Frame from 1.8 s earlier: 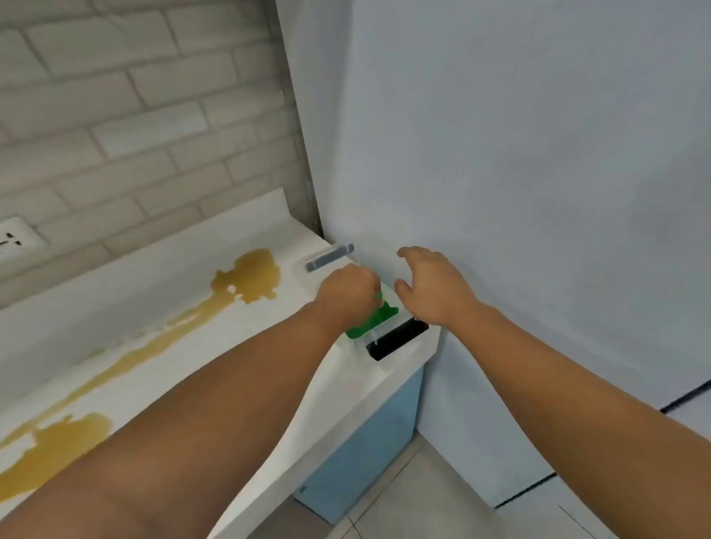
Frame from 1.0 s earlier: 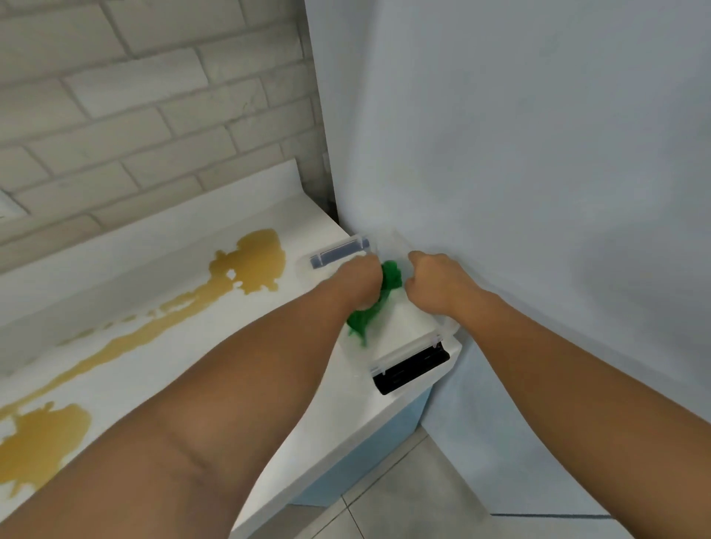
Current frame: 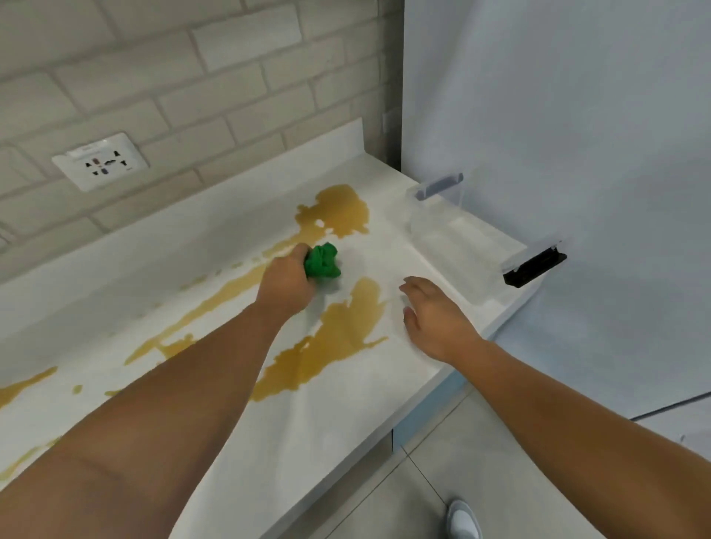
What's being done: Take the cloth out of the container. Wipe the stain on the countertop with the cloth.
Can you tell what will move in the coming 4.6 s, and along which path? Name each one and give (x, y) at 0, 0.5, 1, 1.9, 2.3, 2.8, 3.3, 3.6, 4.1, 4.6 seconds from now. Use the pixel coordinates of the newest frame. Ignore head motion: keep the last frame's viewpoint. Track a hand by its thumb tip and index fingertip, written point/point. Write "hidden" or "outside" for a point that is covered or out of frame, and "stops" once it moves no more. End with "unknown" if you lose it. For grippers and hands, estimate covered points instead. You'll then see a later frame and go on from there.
green cloth: (320, 262) (329, 277) (328, 281) (361, 272) (312, 276) (349, 300) (375, 307) (324, 320) (338, 337) (327, 391)
left hand: (310, 275)/(311, 259) (337, 292)/(337, 271) (328, 289)/(339, 269) (384, 283)/(390, 266) (331, 283)/(332, 264) (366, 318)/(377, 297) (400, 324)/(407, 300) (345, 326)/(344, 302) (367, 346)/(359, 321) (357, 403)/(353, 370)
right hand: (408, 307)/(402, 284) (406, 318)/(415, 291) (410, 321)/(414, 291) (409, 321)/(418, 289) (403, 326)/(418, 289) (398, 337)/(417, 290) (400, 366)/(417, 294) (404, 372)/(417, 296) (396, 350)/(395, 294) (393, 332)/(381, 299)

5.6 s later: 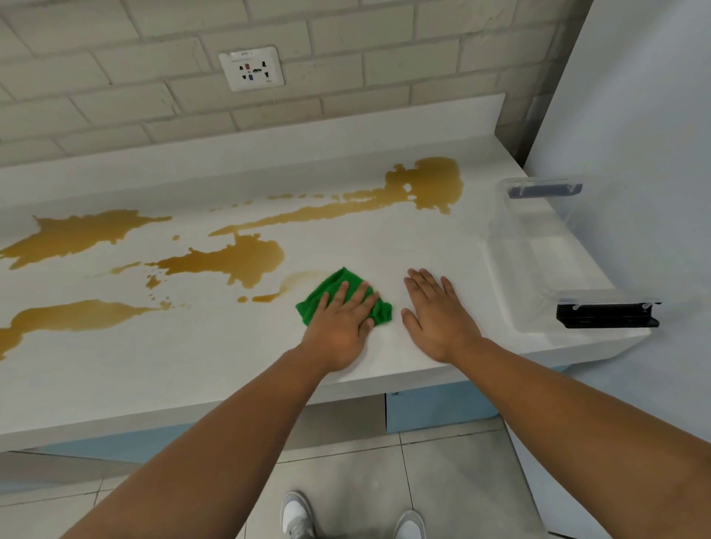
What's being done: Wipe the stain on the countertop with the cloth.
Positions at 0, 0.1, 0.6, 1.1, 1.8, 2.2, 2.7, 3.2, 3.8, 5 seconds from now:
green cloth: (343, 300) (335, 316) (335, 278) (305, 276) (353, 242) (352, 222) (356, 214) (369, 221) (387, 218) (383, 186)
left hand: (370, 317)/(374, 289) (363, 340)/(368, 311) (359, 279)/(354, 256) (329, 277)/(319, 254) (371, 248)/(372, 226) (361, 228)/(371, 211) (362, 222)/(377, 208) (375, 236)/(392, 220) (395, 229)/(411, 213) (396, 189)/(401, 173)
right hand: (406, 308)/(409, 277) (408, 307)/(409, 277) (409, 304)/(407, 277) (408, 302)/(407, 278) (416, 262)/(425, 258) (412, 255)/(431, 243) (404, 255)/(436, 238) (403, 252)/(436, 229) (403, 250)/(435, 230) (404, 255)/(446, 228)

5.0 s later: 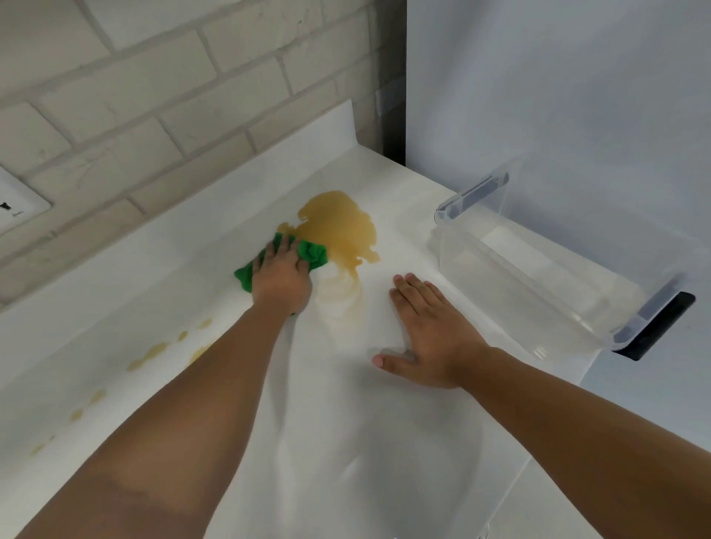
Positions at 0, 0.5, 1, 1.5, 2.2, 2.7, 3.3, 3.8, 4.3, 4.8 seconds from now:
green cloth: (281, 262) (271, 278) (324, 287) (283, 243) (255, 270) (296, 220) (274, 232) (278, 240) (333, 200) (261, 248)
left hand: (301, 259)/(293, 236) (290, 283)/(285, 256) (345, 300)/(351, 271) (300, 237)/(291, 221) (274, 270)/(268, 250) (313, 217)/(307, 198) (290, 226)/(282, 209) (294, 243)/(292, 222) (346, 191)/(343, 185) (270, 238)/(267, 237)
right hand: (376, 353)/(394, 283) (386, 350)/(394, 284) (388, 340)/(396, 282) (388, 341)/(400, 280) (386, 340)/(401, 278) (386, 331)/(401, 271) (381, 335)/(399, 271) (380, 313)/(399, 261) stops

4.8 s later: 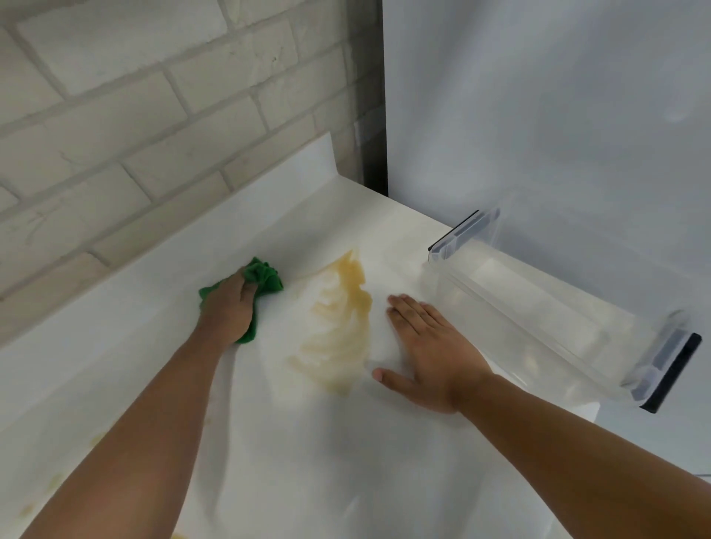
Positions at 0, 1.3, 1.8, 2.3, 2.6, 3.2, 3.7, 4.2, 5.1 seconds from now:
green cloth: (242, 292) (342, 262) (245, 305) (275, 377) (247, 368) (263, 395) (298, 385) (339, 372) (301, 373)
left hand: (252, 282)/(248, 279) (359, 266)/(363, 243) (261, 297)/(252, 279) (292, 390)/(295, 351) (271, 360)/(257, 332) (288, 388)/(273, 357) (321, 391)/(317, 354) (362, 381)/(366, 344) (323, 374)/(316, 341)
right hand: (375, 366)/(389, 302) (379, 366)/(394, 305) (379, 368)/(394, 308) (388, 390)/(397, 325) (402, 409)/(401, 332) (416, 426)/(407, 341) (418, 426)/(408, 340) (418, 428)/(413, 336) (415, 425)/(414, 333)

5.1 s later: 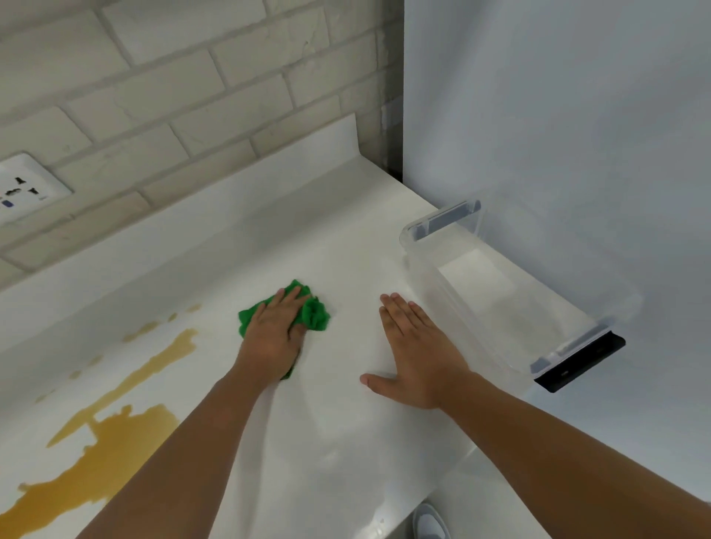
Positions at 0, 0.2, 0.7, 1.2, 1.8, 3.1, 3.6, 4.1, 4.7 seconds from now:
green cloth: (284, 317) (292, 280) (272, 352) (372, 356) (370, 376) (372, 378) (362, 355) (320, 309) (312, 280)
left hand: (301, 320)/(304, 295) (312, 279)/(307, 256) (289, 368)/(300, 337) (392, 370)/(403, 336) (394, 388)/(399, 351) (267, 479)/(258, 451) (263, 415)/(261, 397) (231, 378)/(235, 366) (193, 371)/(204, 355)
right hand: (363, 372)/(384, 301) (364, 368)/(384, 298) (382, 364)/(403, 314) (413, 413)/(427, 355) (418, 469)/(431, 361) (344, 422)/(331, 368) (345, 393)/(327, 348) (291, 336)/(283, 304) (279, 312)/(282, 273)

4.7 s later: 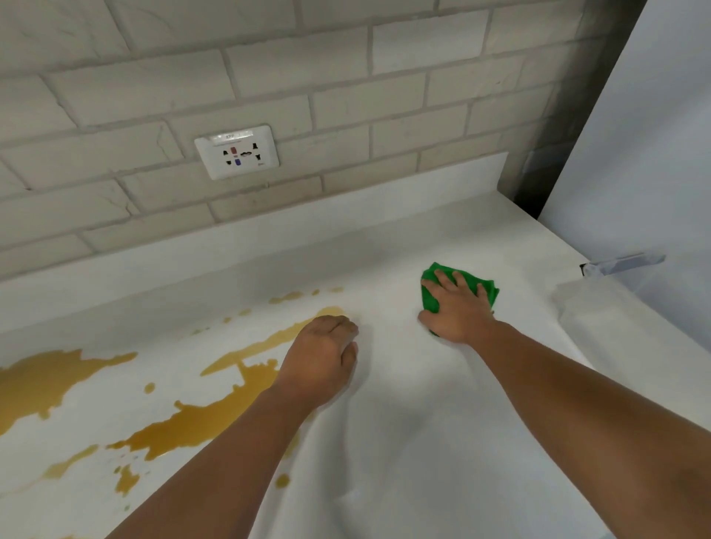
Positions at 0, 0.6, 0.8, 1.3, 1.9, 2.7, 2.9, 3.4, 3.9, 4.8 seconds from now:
green cloth: (457, 292) (429, 320) (392, 313) (360, 300) (352, 297) (312, 342) (308, 351) (340, 333) (347, 333) (306, 414)
left hand: (348, 344)/(355, 333) (279, 325)/(286, 316) (222, 319)/(220, 310) (184, 320)/(185, 313) (180, 319)/(185, 312) (227, 343)/(220, 320) (281, 341)/(274, 317) (375, 327)/(351, 299) (380, 332)/(356, 303) (327, 417)/(310, 376)
right hand: (419, 314)/(423, 279) (399, 326)/(411, 291) (366, 319)/(370, 286) (330, 309)/(338, 276) (328, 310)/(328, 275) (285, 365)/(281, 318) (324, 349)/(311, 313) (416, 336)/(415, 310) (420, 340)/(419, 314) (378, 372)/(363, 350)

